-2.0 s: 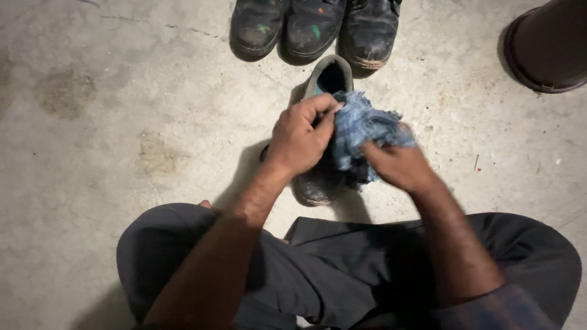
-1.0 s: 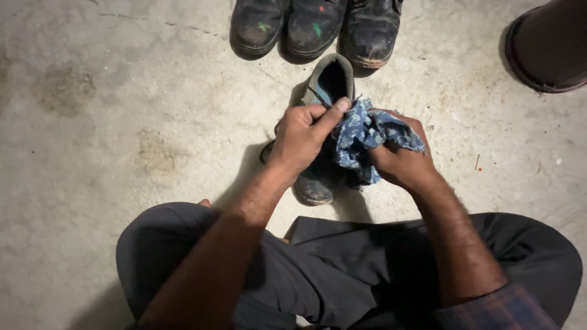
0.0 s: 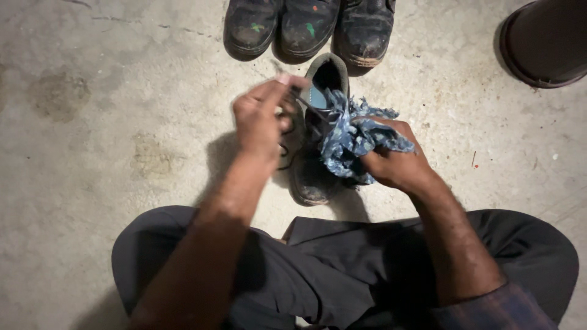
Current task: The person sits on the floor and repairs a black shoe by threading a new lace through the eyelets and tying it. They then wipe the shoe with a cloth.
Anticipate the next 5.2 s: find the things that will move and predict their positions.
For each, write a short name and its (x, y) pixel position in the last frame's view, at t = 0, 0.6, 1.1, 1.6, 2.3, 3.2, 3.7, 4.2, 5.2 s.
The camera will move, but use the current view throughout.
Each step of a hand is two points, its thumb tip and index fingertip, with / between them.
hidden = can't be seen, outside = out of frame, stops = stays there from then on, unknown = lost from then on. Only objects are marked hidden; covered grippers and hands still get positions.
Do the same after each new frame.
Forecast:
blue patterned cloth: (358, 138) (361, 137) (365, 138) (374, 137) (372, 137) (375, 138) (372, 140) (373, 141) (365, 140)
black shoelace: (301, 99) (321, 108) (295, 104) (308, 92) (290, 89) (310, 95) (276, 118) (276, 80) (292, 81)
left hand: (291, 77)/(304, 84) (316, 91)/(330, 101) (336, 103)/(353, 109) (291, 83)/(308, 89) (320, 96)/(337, 109) (295, 75)/(301, 100) (336, 104)/(344, 123) (301, 83)/(315, 89) (302, 86)/(316, 91)
right hand: (358, 141)/(348, 130) (361, 140)/(352, 132) (360, 138)/(351, 129) (366, 133)/(357, 126) (364, 137)/(354, 129) (366, 132)/(358, 125) (364, 139)/(355, 132) (364, 141)/(355, 131) (362, 147)/(355, 146)

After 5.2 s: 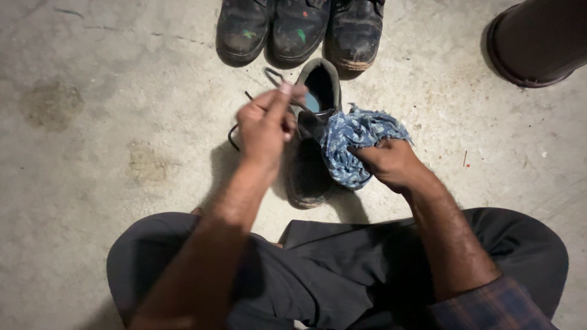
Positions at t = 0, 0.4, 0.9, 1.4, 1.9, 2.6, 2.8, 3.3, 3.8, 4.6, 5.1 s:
blue patterned cloth: (358, 142) (355, 144) (376, 133) (484, 96) (395, 120) (382, 120) (369, 119) (336, 113) (324, 124) (325, 128) (325, 162)
black shoelace: (283, 88) (267, 104) (259, 85) (276, 88) (258, 93) (251, 85) (255, 91) (253, 99) stops
left hand: (293, 92)/(306, 97) (306, 94)/(326, 104) (248, 75)/(277, 81) (254, 75)/(288, 76) (218, 66)/(246, 66) (257, 85)/(247, 93) (262, 96)/(239, 87) (309, 124)/(280, 100) (289, 123)/(285, 115) (290, 123)/(288, 115) (296, 122)/(289, 118)
right hand: (355, 150)/(348, 149) (351, 145)/(340, 139) (379, 130)/(373, 122) (510, 86)/(511, 78) (414, 96)/(411, 80) (384, 113)/(390, 86) (368, 148)/(368, 111) (344, 131)/(343, 101) (330, 148)/(331, 113) (346, 159)/(318, 131) (305, 204)/(284, 185)

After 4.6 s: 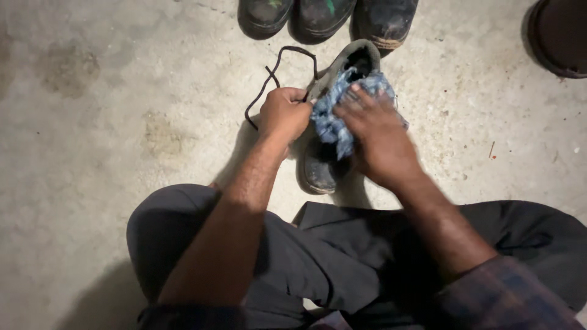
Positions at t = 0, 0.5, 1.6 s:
blue patterned cloth: (347, 110) (342, 146) (358, 160)
left hand: (309, 103)/(307, 95) (315, 102)/(307, 98) (336, 114)/(313, 94)
right hand: (365, 144)/(339, 112) (318, 187)/(298, 166) (369, 171)/(356, 144)

